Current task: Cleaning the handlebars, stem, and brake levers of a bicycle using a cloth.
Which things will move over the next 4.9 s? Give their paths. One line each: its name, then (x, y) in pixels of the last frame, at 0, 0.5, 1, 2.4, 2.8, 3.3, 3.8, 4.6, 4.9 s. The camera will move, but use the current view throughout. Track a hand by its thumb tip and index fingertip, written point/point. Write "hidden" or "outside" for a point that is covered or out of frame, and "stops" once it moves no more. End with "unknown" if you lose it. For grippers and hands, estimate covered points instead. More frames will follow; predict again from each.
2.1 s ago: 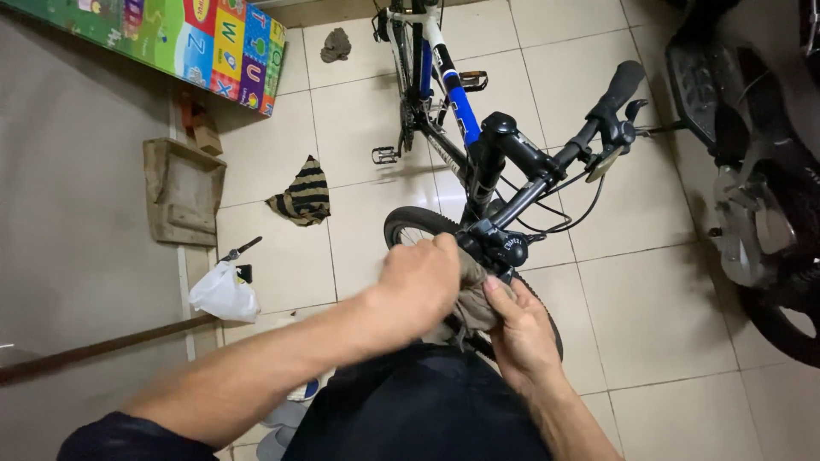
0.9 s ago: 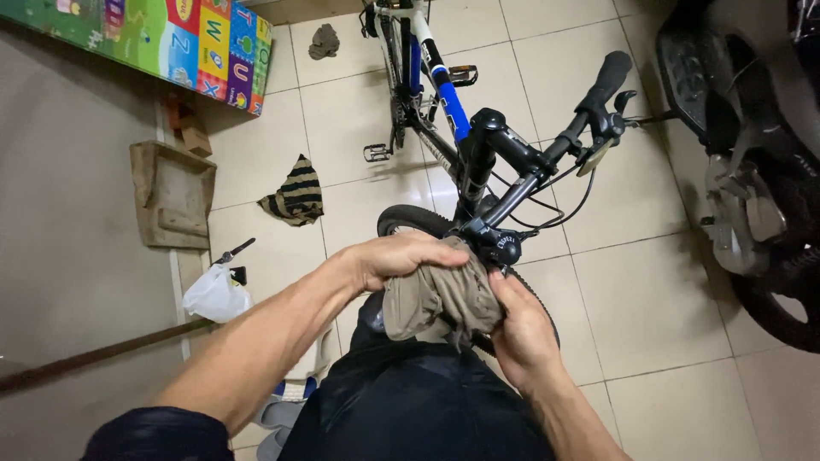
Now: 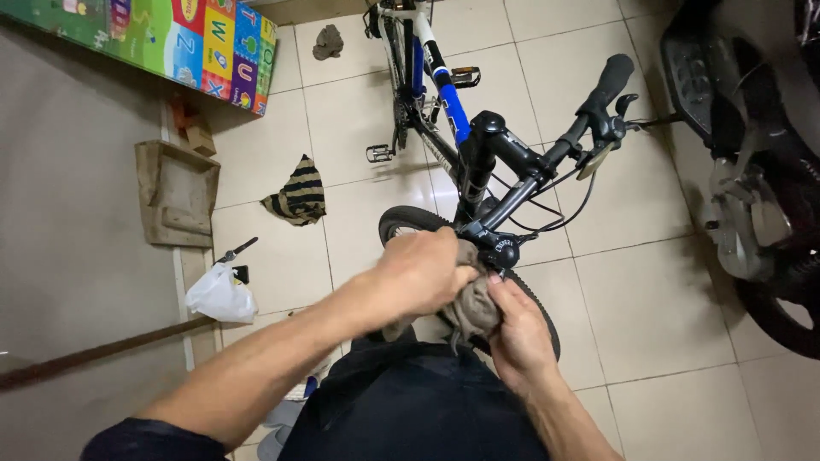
grey-brown cleaning cloth: (469, 300) (447, 294) (441, 297) (422, 314) (424, 318) (420, 330) (402, 343) (337, 331) (334, 326)
blue, white and black bicycle: (474, 177) (478, 180) (480, 178) (481, 178) (482, 178) (474, 180) (467, 193) (427, 198) (430, 200)
left hand: (479, 274)/(457, 272) (464, 246)/(469, 266) (410, 298)/(411, 265) (406, 332)/(405, 302) (409, 357)/(398, 272) (384, 352)/(392, 307) (332, 291)/(390, 291) (332, 268)/(392, 291) (348, 268)/(393, 295)
right hand: (494, 279)/(487, 291) (495, 281)/(496, 295) (474, 296)/(476, 280) (458, 316)/(473, 290) (458, 319)/(470, 286) (468, 340)/(503, 293) (427, 393)/(420, 367) (332, 346)/(327, 314) (337, 330)/(333, 318)

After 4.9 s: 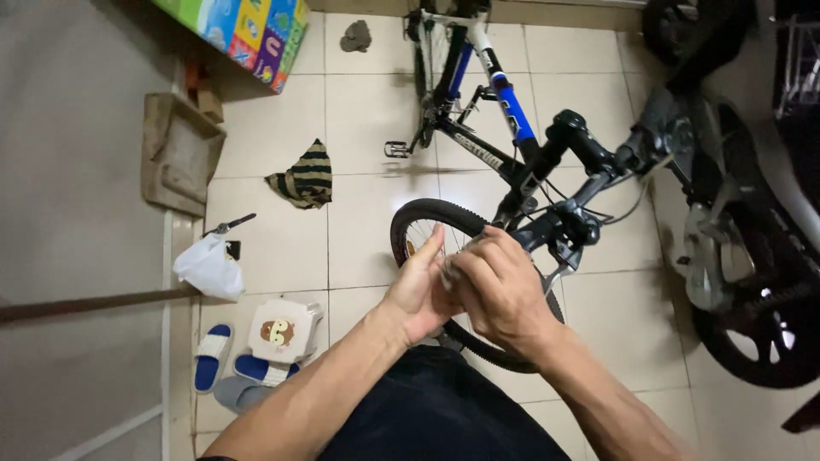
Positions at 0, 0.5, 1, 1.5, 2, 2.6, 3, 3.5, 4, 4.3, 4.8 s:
grey-brown cleaning cloth: (451, 269) (468, 274) (472, 277) (501, 247) (468, 278) (470, 283) (455, 264) (453, 273) (467, 238) (460, 273) (423, 320)
blue, white and black bicycle: (533, 172) (535, 166) (532, 167) (534, 168) (532, 169) (527, 171) (524, 172) (517, 173) (508, 171) (511, 169) (497, 167)
left hand: (437, 227)/(476, 258) (445, 222)/(484, 255) (440, 220)/(479, 256) (433, 216)/(480, 254) (444, 226)/(481, 255) (466, 231)/(487, 250) (464, 226)/(479, 252) (465, 227)/(490, 255) (451, 246)/(496, 262) (483, 305)/(491, 281) (407, 315)/(430, 313)
right hand: (452, 272)/(452, 260) (463, 288)/(458, 269) (466, 289)/(465, 259) (498, 246)/(495, 215) (460, 280)/(461, 266) (457, 296)/(459, 257) (462, 256)/(460, 245) (447, 273)/(447, 251) (452, 238)/(468, 215) (447, 282)/(445, 250) (468, 374)/(477, 285)

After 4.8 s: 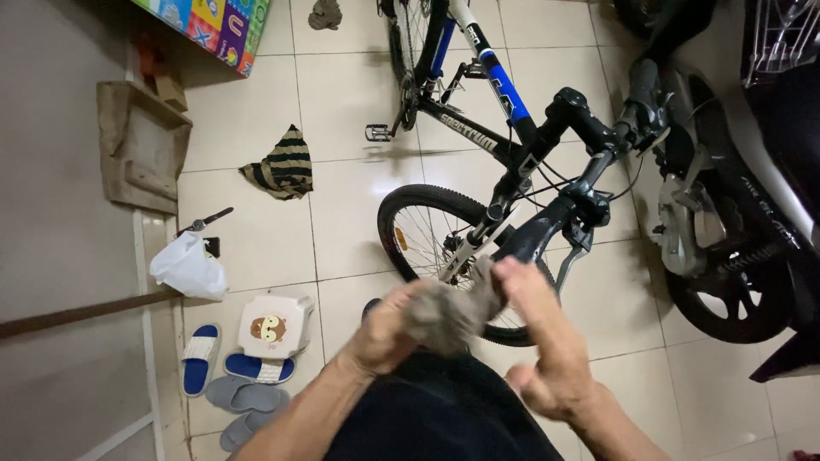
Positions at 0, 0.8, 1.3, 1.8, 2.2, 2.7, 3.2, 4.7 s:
grey-brown cleaning cloth: (448, 314) (515, 276) (459, 271) (512, 321) (574, 300) (596, 307) (578, 266) (583, 296)
blue, white and black bicycle: (530, 154) (540, 149) (542, 158) (545, 161) (549, 155) (543, 158) (553, 158) (592, 163)
left hand: (432, 311)/(454, 306) (517, 293)/(500, 265) (443, 270)/(450, 253) (503, 299)/(502, 309) (549, 254)/(548, 277) (556, 249)/(558, 264) (556, 241)/(558, 258) (571, 249)/(562, 255)
right hand: (513, 370)/(511, 278) (548, 266)/(548, 228) (548, 277)/(555, 239) (515, 326)/(515, 302) (561, 320)/(585, 281) (593, 321)/(592, 295) (585, 286)/(579, 250) (589, 313)/(593, 295)

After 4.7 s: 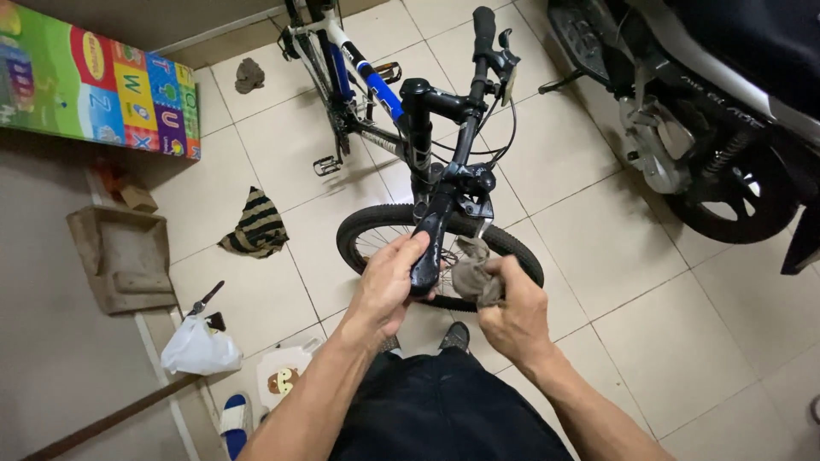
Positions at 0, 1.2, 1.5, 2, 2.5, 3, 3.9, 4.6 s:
grey-brown cleaning cloth: (475, 271) (489, 266) (492, 234) (492, 268) (526, 300) (442, 403) (551, 148) (433, 160)
blue, white and black bicycle: (420, 149) (442, 155) (444, 154) (444, 154) (425, 153) (439, 144) (406, 161) (413, 155)
left hand: (430, 235)/(437, 240) (435, 235)/(435, 250) (438, 236)/(438, 250) (449, 244)/(431, 230) (404, 255)/(398, 227) (375, 249)/(383, 225) (316, 205)/(303, 185) (318, 210)/(298, 190)
right hand: (486, 286)/(483, 268) (486, 283)/(494, 259) (478, 238)/(487, 220) (476, 278)/(478, 252) (526, 294)/(528, 274) (437, 411)/(441, 394) (554, 163)/(548, 132) (448, 153)/(412, 141)

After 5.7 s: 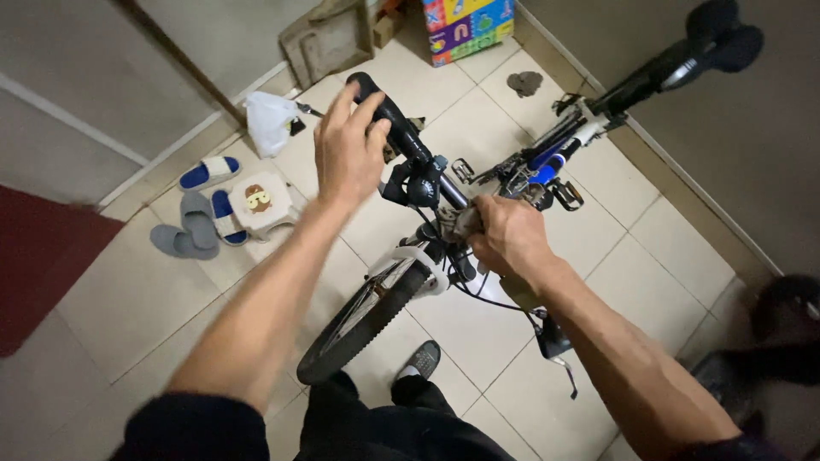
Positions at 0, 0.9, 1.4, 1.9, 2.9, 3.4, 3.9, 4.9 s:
grey-brown cleaning cloth: (464, 225) (471, 229) (483, 234) (480, 234) (484, 235) (491, 241) (504, 232) (505, 241)
blue, white and black bicycle: (492, 220) (498, 206) (506, 202) (499, 206) (506, 213) stops
left hand: (385, 127)/(383, 99) (448, 247)/(449, 228) (426, 241)/(421, 234) (418, 230)/(419, 221) (451, 244)/(441, 228) (459, 250)/(453, 239) (478, 257)/(473, 242) (490, 275)/(483, 265)
right hand: (477, 236)/(478, 218) (476, 245)/(476, 213) (477, 214)/(471, 205) (469, 211)/(462, 206) (489, 194)/(481, 189) (502, 207)/(486, 199) (530, 214)/(511, 209) (513, 221)/(498, 217)

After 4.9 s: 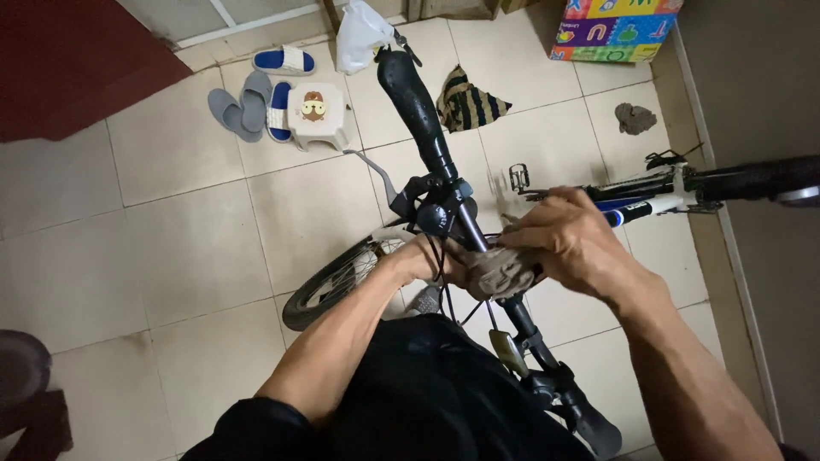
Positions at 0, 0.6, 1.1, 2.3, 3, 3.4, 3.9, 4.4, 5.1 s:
grey-brown cleaning cloth: (500, 270) (496, 251) (484, 239) (655, 243) (519, 266) (527, 278) (623, 289) (536, 239) (532, 236)
blue, white and black bicycle: (523, 243) (522, 241) (522, 239) (541, 243) (536, 247) (537, 244) (543, 246) (546, 250) (539, 247)
left hand: (468, 294)/(468, 280) (469, 264)/(467, 256) (473, 243)/(466, 238) (476, 266)/(457, 257) (495, 236)/(491, 228) (493, 234)/(490, 227) (484, 241)/(492, 235) (489, 238)/(487, 230) (491, 237)/(487, 228)
right hand: (518, 255)/(504, 244) (524, 233)/(501, 218) (503, 245)/(504, 207) (654, 299)/(645, 272) (519, 275)/(518, 265) (532, 304)/(518, 293) (639, 273)/(637, 248) (543, 246)/(550, 229) (540, 245)/(543, 237)

